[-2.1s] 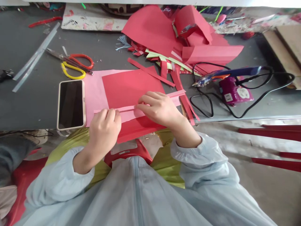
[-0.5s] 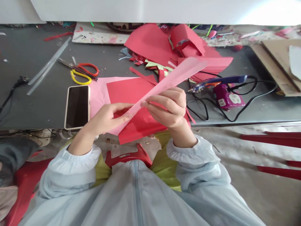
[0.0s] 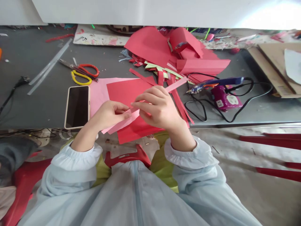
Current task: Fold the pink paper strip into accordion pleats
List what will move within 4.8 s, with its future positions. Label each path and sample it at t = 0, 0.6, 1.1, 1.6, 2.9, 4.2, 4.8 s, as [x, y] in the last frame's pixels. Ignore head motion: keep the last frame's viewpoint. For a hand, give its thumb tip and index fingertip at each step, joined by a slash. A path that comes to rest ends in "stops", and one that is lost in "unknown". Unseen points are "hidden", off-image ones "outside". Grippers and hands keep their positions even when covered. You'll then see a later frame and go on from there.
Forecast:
pleated pink paper strip: [139, 107] [151, 108] [155, 99] [153, 91] [155, 99] [157, 100] [159, 101]
left hand: [134, 115]/[132, 114] [131, 117]/[131, 113] [125, 99]/[121, 98] [119, 95]/[118, 90] [129, 99]/[128, 95] [131, 102]/[130, 100] [129, 102]/[128, 99]
right hand: [139, 106]/[132, 107] [141, 107]/[140, 107] [152, 95]/[149, 96] [153, 88]/[148, 88] [134, 99]/[137, 99] [138, 97]/[140, 102] [139, 98]/[141, 104]

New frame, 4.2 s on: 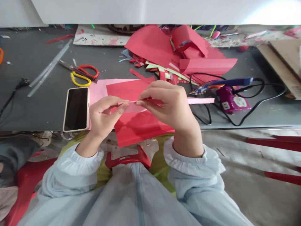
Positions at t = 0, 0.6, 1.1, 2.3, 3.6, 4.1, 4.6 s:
pleated pink paper strip: [158, 104] [159, 105] [158, 107] [151, 114] [149, 117] [149, 103] [141, 98]
left hand: [130, 105]/[129, 103] [128, 105]/[127, 102] [127, 104]/[127, 104] [128, 114]/[127, 115] [128, 119]/[126, 122] [86, 80]/[93, 83] [129, 104]/[127, 102]
right hand: [137, 101]/[139, 106] [138, 102]/[140, 108] [139, 106]/[140, 106] [135, 111]/[136, 115] [132, 115]/[131, 119] [146, 96]/[142, 99] [145, 92]/[138, 77]

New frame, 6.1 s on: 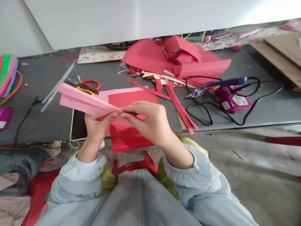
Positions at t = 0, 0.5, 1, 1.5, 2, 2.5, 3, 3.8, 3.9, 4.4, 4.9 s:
pleated pink paper strip: [116, 113] [115, 112] [117, 114] [121, 121] [121, 123] [123, 118] [121, 116] [114, 112] stops
left hand: [117, 113]/[115, 110] [117, 113]/[113, 110] [116, 113]/[112, 110] [111, 107]/[108, 105] [93, 100]/[91, 101] [118, 109]/[115, 112] [119, 109]/[116, 112] [122, 113]/[118, 110] [123, 114]/[118, 111] [122, 113]/[117, 111] [121, 111]/[117, 109]
right hand: [122, 114]/[119, 114] [122, 113]/[119, 115] [125, 113]/[122, 115] [123, 116]/[122, 119] [123, 118]/[123, 121] [123, 112]/[121, 112] [124, 111]/[121, 113] [125, 112]/[122, 114] [125, 112]/[123, 113] [126, 112]/[123, 115] [126, 112]/[124, 116]

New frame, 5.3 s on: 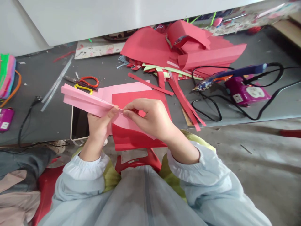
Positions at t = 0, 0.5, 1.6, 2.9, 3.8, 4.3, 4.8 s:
pleated pink paper strip: [112, 111] [115, 114] [126, 127] [117, 112] [96, 102] [99, 96] [96, 96]
left hand: [120, 108]/[114, 108] [111, 103]/[105, 104] [109, 100]/[105, 108] [120, 106]/[115, 107] [107, 102]/[101, 107] [114, 105]/[108, 109] [118, 105]/[113, 110]
right hand: [125, 111]/[124, 117] [126, 112]/[125, 116] [125, 115]/[125, 120] [123, 110]/[123, 111] [120, 115]/[120, 114] [121, 111]/[118, 108] [122, 111]/[118, 112]

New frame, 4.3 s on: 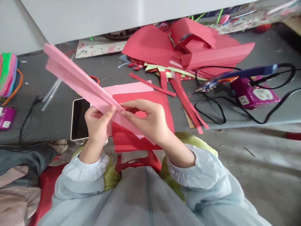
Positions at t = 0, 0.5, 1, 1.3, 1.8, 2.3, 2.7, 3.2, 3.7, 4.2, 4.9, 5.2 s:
pleated pink paper strip: [99, 97] [96, 97] [96, 99] [109, 91] [103, 109] [117, 110] [118, 109] [123, 106] [130, 108] [132, 109] [131, 109] [128, 106]
left hand: [115, 106]/[109, 110] [119, 107]/[114, 111] [120, 108]/[114, 112] [108, 102]/[104, 116] [115, 110]/[114, 107] [123, 111]/[123, 108] [124, 111]/[124, 109] [118, 107]/[117, 107] [119, 108]/[120, 107] [121, 109]/[122, 108] [122, 110]/[121, 108] [116, 109]/[114, 107]
right hand: [121, 113]/[119, 109] [123, 112]/[119, 114] [125, 111]/[122, 115] [131, 104]/[128, 105] [130, 101]/[122, 108] [128, 105]/[123, 110] [129, 105]/[126, 112] [130, 103]/[127, 107] [130, 104]/[127, 109] [130, 105]/[127, 113] [130, 105]/[127, 112] [131, 104]/[131, 108]

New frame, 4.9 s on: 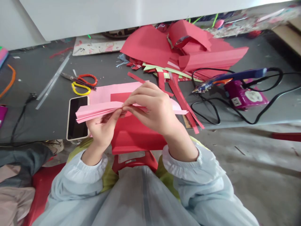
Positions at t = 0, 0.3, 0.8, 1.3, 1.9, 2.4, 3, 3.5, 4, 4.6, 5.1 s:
pleated pink paper strip: [129, 109] [126, 106] [124, 107] [111, 107] [107, 109] [102, 109] [96, 110] [96, 110] [96, 110] [98, 110] [100, 111]
left hand: [121, 110]/[120, 107] [115, 108]/[113, 107] [113, 107]/[113, 105] [115, 107]/[114, 105] [122, 111]/[122, 108] [119, 110]/[119, 109] [114, 108]/[114, 106] [115, 108]/[113, 107] [116, 108]/[115, 106] [118, 109]/[118, 108] [120, 110]/[120, 109]

